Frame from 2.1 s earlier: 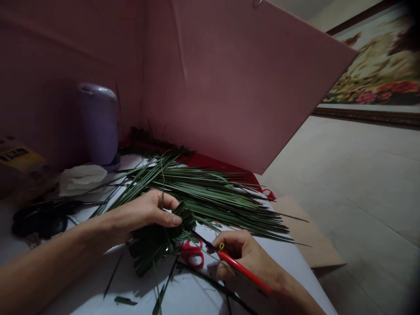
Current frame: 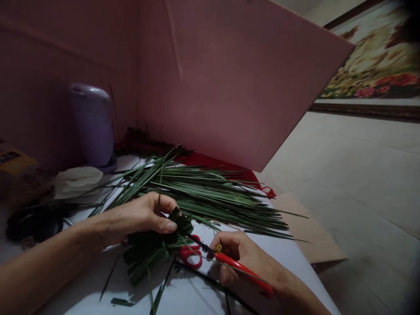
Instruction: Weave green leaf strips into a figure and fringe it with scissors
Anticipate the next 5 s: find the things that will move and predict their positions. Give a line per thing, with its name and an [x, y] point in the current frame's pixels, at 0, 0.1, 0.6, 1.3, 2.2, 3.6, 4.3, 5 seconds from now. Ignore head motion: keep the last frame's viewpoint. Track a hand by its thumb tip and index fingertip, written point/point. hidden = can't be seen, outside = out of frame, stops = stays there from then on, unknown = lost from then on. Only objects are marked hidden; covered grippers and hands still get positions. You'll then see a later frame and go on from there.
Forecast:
woven green leaf figure: [159, 242] [159, 243] [158, 244] [158, 245] [160, 244] [163, 233] [168, 226] [170, 229]
large red and yellow scissors: [229, 262] [230, 262] [229, 265] [226, 267] [222, 265] [225, 256] [220, 252] [215, 252]
left hand: [179, 227]/[177, 219] [179, 227]/[176, 223] [180, 228]/[177, 226] [181, 231]/[178, 230] [181, 229]/[181, 234] [182, 216]/[179, 217] [180, 210]/[175, 213] [183, 213]/[171, 215]
right hand: [215, 281]/[217, 264] [213, 280]/[216, 265] [212, 279]/[214, 266] [212, 283]/[212, 268] [210, 293]/[209, 265] [213, 271]/[215, 255] [209, 266]/[213, 248] [204, 256]/[207, 245]

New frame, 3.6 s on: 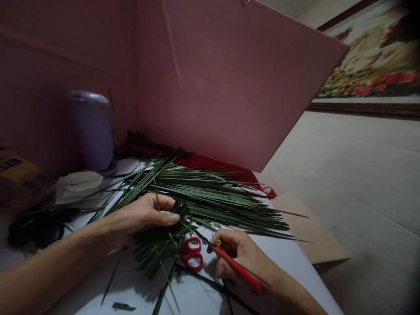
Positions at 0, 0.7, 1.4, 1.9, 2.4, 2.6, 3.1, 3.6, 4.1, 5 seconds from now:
woven green leaf figure: [163, 236] [169, 229] [170, 231] [171, 229] [170, 232] [169, 232] [172, 232] [173, 232] [175, 232] [171, 235]
large red and yellow scissors: [226, 258] [221, 253] [216, 254] [212, 251] [208, 254] [204, 255] [210, 253] [209, 253] [209, 255] [206, 256]
left hand: [183, 218]/[179, 219] [180, 213]/[175, 216] [184, 215]/[172, 217] [183, 208]/[175, 215] [182, 214]/[169, 217] [183, 215]/[166, 218] [184, 213]/[168, 216] [185, 211]/[172, 216] [186, 211]/[173, 216] [184, 216]/[169, 219]
right hand: [215, 273]/[216, 257] [210, 268]/[213, 250] [204, 258]/[207, 247] [210, 254]/[200, 243] [215, 260]/[198, 244] [211, 262]/[196, 245] [205, 250]/[200, 243] [205, 249]/[197, 249] [205, 250]/[196, 249] [208, 258]/[193, 247]

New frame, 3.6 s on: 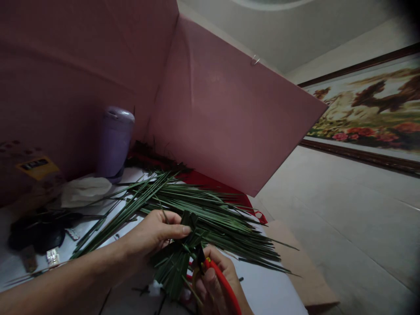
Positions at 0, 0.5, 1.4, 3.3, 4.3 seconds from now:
woven green leaf figure: [181, 249] [182, 249] [179, 252] [171, 250] [173, 249]
left hand: [194, 228]/[180, 232] [194, 228]/[181, 233] [193, 234]/[177, 235] [188, 231]/[172, 237] [192, 226]/[181, 230]
right hand: [210, 270]/[198, 270] [210, 272]/[197, 270] [215, 278]/[195, 267] [210, 288]/[198, 273] [213, 284]/[200, 274]

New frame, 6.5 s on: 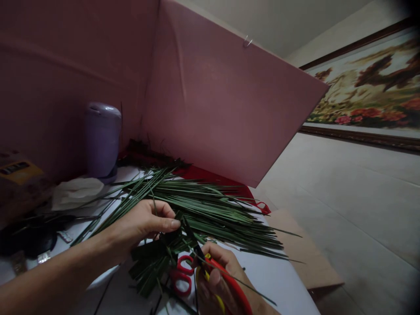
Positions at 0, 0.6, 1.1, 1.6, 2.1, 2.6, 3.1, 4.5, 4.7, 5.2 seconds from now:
woven green leaf figure: [164, 247] [167, 251] [168, 251] [168, 252] [169, 252] [169, 252] [170, 247] [180, 221] [173, 217] [178, 215]
large red and yellow scissors: [213, 271] [209, 270] [212, 269] [208, 269] [207, 270] [209, 272] hidden [234, 224] stops
left hand: [182, 223]/[172, 224] [186, 228]/[174, 227] [186, 225]/[177, 224] [186, 224]/[177, 228] [185, 224]/[178, 231] [185, 225]/[179, 234] [184, 218]/[180, 226] [175, 197]/[170, 198] [173, 194]/[170, 195] [182, 210]/[175, 211]
right hand: [223, 274]/[201, 271] [198, 283]/[202, 269] [205, 280]/[202, 271] [210, 285]/[200, 271] [205, 286]/[201, 271] [204, 277]/[200, 271] unknown

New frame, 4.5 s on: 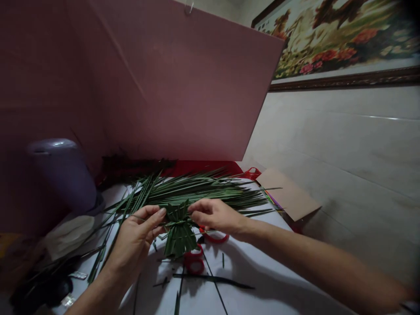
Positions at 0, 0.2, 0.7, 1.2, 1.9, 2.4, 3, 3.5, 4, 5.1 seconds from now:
woven green leaf figure: [178, 227] [171, 227] [175, 222] [180, 224] [185, 217] [185, 217] [177, 210] [189, 210] [178, 215] [176, 217]
left hand: [167, 210]/[162, 211] [164, 207]/[162, 208] [177, 217]/[172, 218] [182, 218]/[173, 216] [180, 216]/[178, 218] [181, 219]/[179, 220] [176, 215]/[172, 215] [166, 213]/[161, 201] [178, 216]/[172, 210] [177, 218]/[170, 209]
right hand: [192, 215]/[191, 219] [175, 216]/[186, 221] [189, 208]/[188, 210] [189, 211]/[191, 213] [190, 207]/[195, 214] [191, 206]/[194, 214] [189, 211]/[190, 215] [203, 194]/[208, 204] [188, 216]/[189, 215] [190, 218]/[186, 221]

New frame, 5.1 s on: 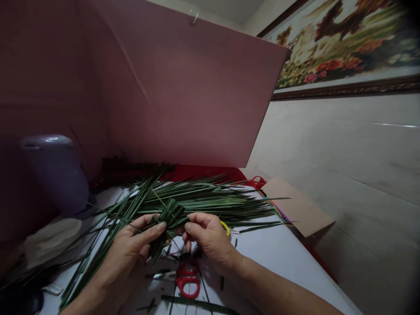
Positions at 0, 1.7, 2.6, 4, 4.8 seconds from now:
woven green leaf figure: [169, 224] [178, 225] [165, 246] [149, 234] [149, 240]
large red and yellow scissors: [217, 236] [217, 236] [217, 236] [208, 236] [217, 252]
right hand: [184, 226]/[180, 229] [194, 214]/[197, 227] [181, 226]/[184, 238] [211, 231]/[201, 214] [206, 265]/[207, 246]

